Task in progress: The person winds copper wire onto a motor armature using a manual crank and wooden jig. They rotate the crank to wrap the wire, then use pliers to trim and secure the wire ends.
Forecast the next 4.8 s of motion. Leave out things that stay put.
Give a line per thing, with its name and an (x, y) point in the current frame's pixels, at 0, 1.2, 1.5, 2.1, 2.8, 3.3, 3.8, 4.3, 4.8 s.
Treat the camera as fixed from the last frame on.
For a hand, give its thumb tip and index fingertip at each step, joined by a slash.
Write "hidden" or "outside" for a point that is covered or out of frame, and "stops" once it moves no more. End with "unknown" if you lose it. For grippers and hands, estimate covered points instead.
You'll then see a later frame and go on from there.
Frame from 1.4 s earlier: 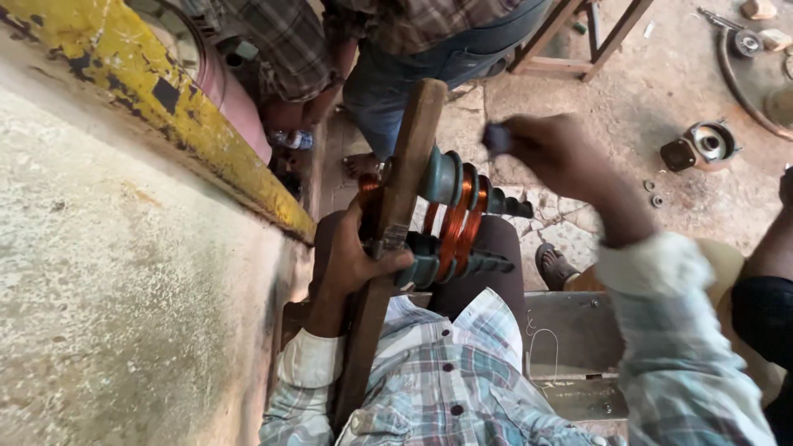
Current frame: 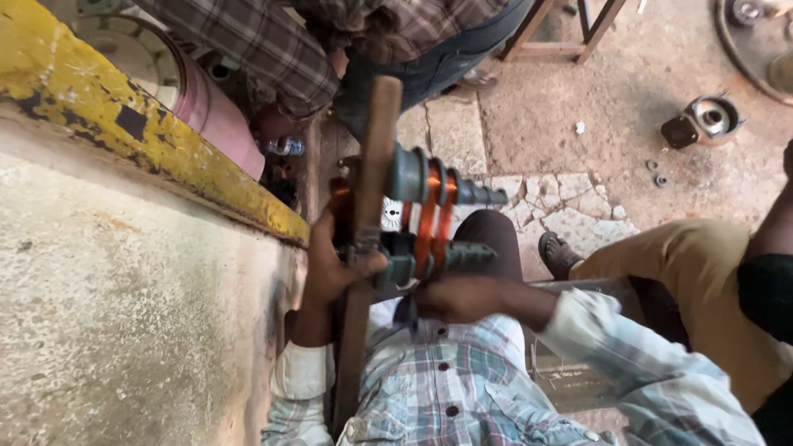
wooden winding jig with copper coils: (389, 227) (385, 223) (403, 231) (396, 231) (413, 235) (396, 232) (388, 229) stops
small dark blue cloth: (408, 311) (415, 324) (501, 161) (475, 133) (484, 131) (490, 130) (470, 219) (451, 306) (426, 335)
left hand: (383, 262)/(363, 196) (381, 251)/(362, 199) (401, 255)/(384, 204) (391, 257)/(376, 205) (405, 272)/(383, 197) (392, 261)/(373, 201) (385, 253)/(366, 203) (384, 252)/(363, 203) (385, 253)/(365, 195)
right hand: (427, 297)/(425, 288) (439, 324)/(434, 315) (515, 177)/(502, 167) (491, 157)/(485, 155) (460, 191)/(446, 179) (507, 160)/(487, 153) (521, 255)/(503, 255) (484, 323)/(483, 312) (446, 330)/(447, 322)

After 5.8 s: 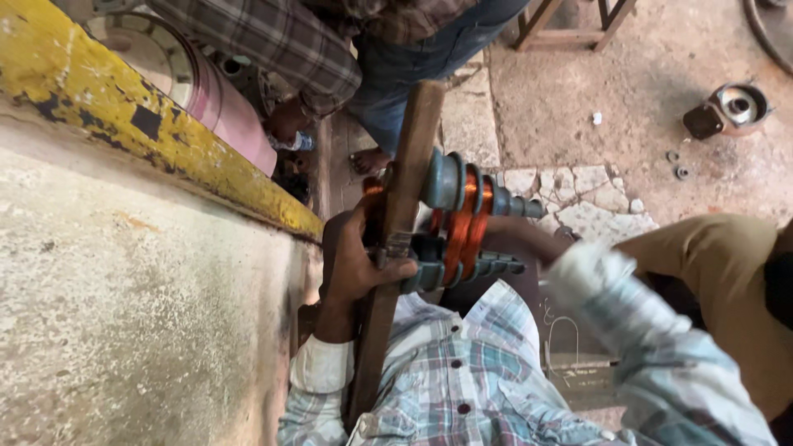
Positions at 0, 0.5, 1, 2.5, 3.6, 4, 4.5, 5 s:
wooden winding jig with copper coils: (420, 232) (423, 231) (408, 225) (396, 222) (401, 230) (416, 232) (391, 225) (383, 221)
small dark blue cloth: (455, 214) (478, 132) (503, 191) hidden hidden (553, 6) (465, 178) (409, 286)
left hand: (413, 265)/(393, 197) (414, 265)/(395, 199) (403, 253)/(386, 200) (387, 260)/(368, 193) (386, 267)/(372, 198) (403, 264)/(398, 206) (379, 256)/(369, 192) (371, 251)/(352, 191)
right hand: (444, 216)/(440, 218) (489, 152)/(477, 148) (523, 208)/(509, 202) (425, 266)/(431, 265) (468, 198)/(452, 195) (565, 31)/(555, 26) (428, 273)/(420, 266) (419, 277)/(417, 287)

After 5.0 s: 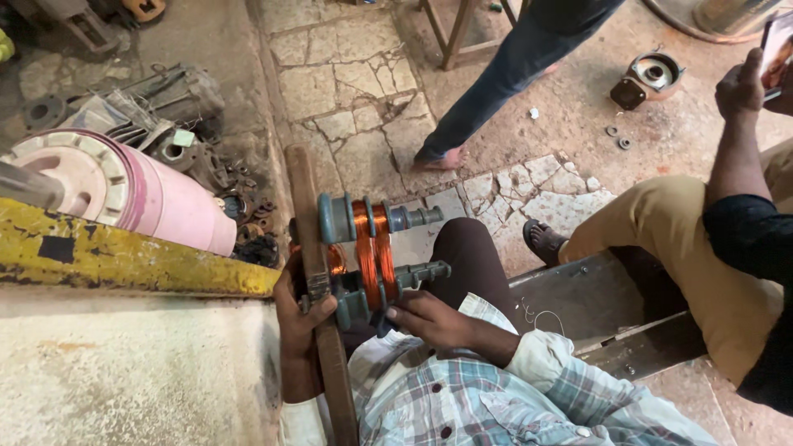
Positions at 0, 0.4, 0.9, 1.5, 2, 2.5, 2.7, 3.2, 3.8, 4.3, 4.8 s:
wooden winding jig with copper coils: (339, 268) (341, 262) (359, 278) (361, 276) (357, 276) (358, 276) (345, 272) (346, 272) (344, 268) (350, 268) (349, 265)
small dark blue cloth: (383, 322) (401, 356) (393, 164) (392, 169) (406, 153) (412, 173) (393, 329) (396, 328) (411, 348) (420, 355) (422, 348)
left hand: (332, 300)/(305, 245) (339, 293)/(313, 248) (355, 316)/(317, 248) (354, 315)/(322, 248) (351, 311)/(326, 252) (351, 308)/(331, 256) (340, 313)/(314, 248) (341, 310)/(311, 246) (342, 301)/(313, 249) (349, 295)/(326, 252) (347, 290)/(325, 248)
right hand: (389, 311)/(391, 321) (405, 361)/(418, 354) (410, 172)/(400, 176) (400, 187)/(393, 186) (426, 177)/(416, 175) (442, 195)/(449, 203) (399, 326)/(398, 322) (413, 323)/(407, 318) (427, 349)/(431, 346) (434, 347)/(436, 341) (440, 335)/(436, 337)

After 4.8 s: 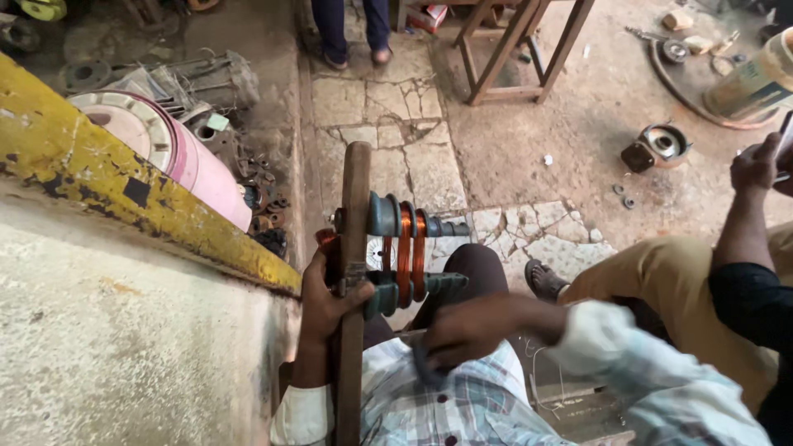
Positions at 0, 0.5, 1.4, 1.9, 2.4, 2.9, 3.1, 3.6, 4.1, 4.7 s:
wooden winding jig with copper coils: (377, 264) (367, 264) (369, 268) (369, 274) (366, 272) (368, 272) (384, 279) (388, 281) (389, 281) (376, 272)
small dark blue cloth: (428, 362) (426, 332) (413, 356) (416, 370) (417, 365) (432, 361) (441, 197) (434, 193) (432, 210) (406, 345)
left hand: (374, 288)/(354, 244) (369, 291)/(348, 245) (365, 305)/(339, 243) (365, 313)/(334, 242) (364, 307)/(336, 245) (368, 304)/(341, 250) (378, 317)/(353, 246) (383, 319)/(365, 251) (375, 324)/(352, 246) (369, 313)/(342, 241)
right hand: (448, 351)/(442, 353) (447, 344)/(446, 340) (418, 361)/(418, 353) (435, 361)/(431, 366) (431, 363)/(431, 364) (453, 360)/(443, 365) (460, 211)/(445, 208) (453, 198)/(451, 208) (432, 228)/(432, 229) (421, 348)/(423, 347)

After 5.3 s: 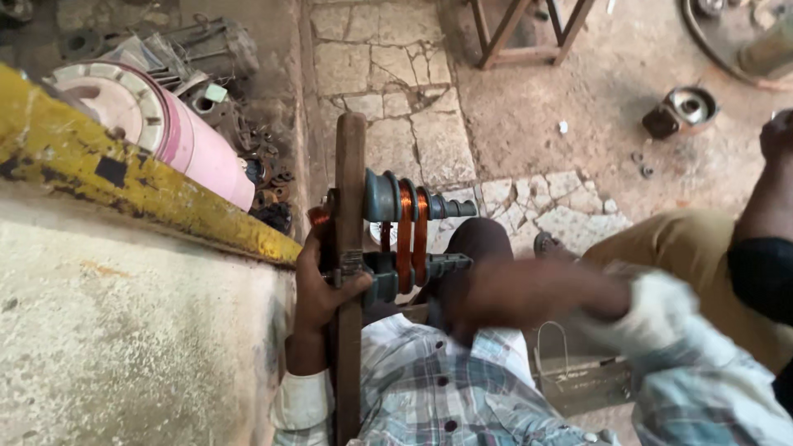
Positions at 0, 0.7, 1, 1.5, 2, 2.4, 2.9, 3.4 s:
wooden winding jig with copper coils: (373, 247) (390, 256) (373, 250) (379, 252) (389, 255) (381, 248) (365, 243) (390, 256)
small dark blue cloth: (446, 312) (451, 259) (453, 237) (447, 200) (447, 158) (456, 232) (430, 321) hidden
left hand: (371, 277)/(346, 224) (375, 302)/(356, 221) (373, 277)/(348, 223) (376, 281)/(353, 226) (386, 287)/(365, 228) (377, 277)/(354, 220) (353, 279)/(343, 215) (384, 294)/(362, 223)
right hand: (476, 331)/(466, 328) (427, 214)/(421, 214) (481, 247)/(473, 248) (470, 199)/(458, 202) (469, 174)/(460, 171) (484, 249)/(467, 244) (441, 326)/(419, 315) (438, 185)/(435, 188)

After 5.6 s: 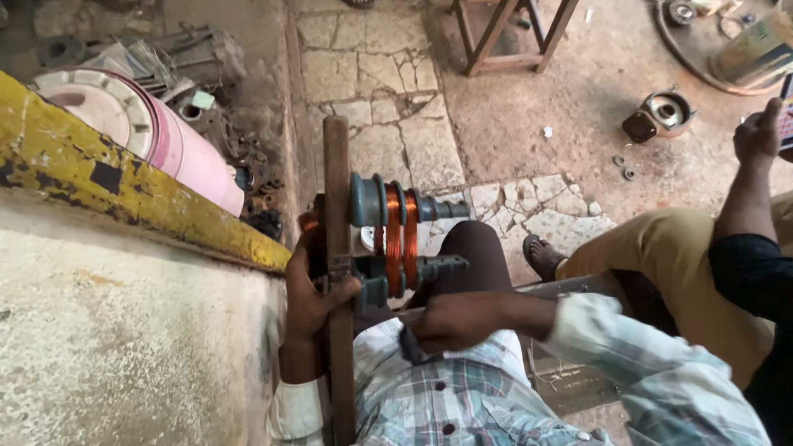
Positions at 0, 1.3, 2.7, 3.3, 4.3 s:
wooden winding jig with copper coils: (362, 253) (366, 257) (464, 169) (372, 263) (353, 315)
left hand: (358, 282)/(329, 224) (357, 298)/(331, 222) (403, 214)/(320, 71) (366, 315)/(373, 306) (327, 336)/(346, 324)
right hand: (435, 349)/(434, 343) (408, 306)/(397, 290) (463, 175)/(447, 136) (461, 186)/(411, 197) (382, 254)/(381, 280)

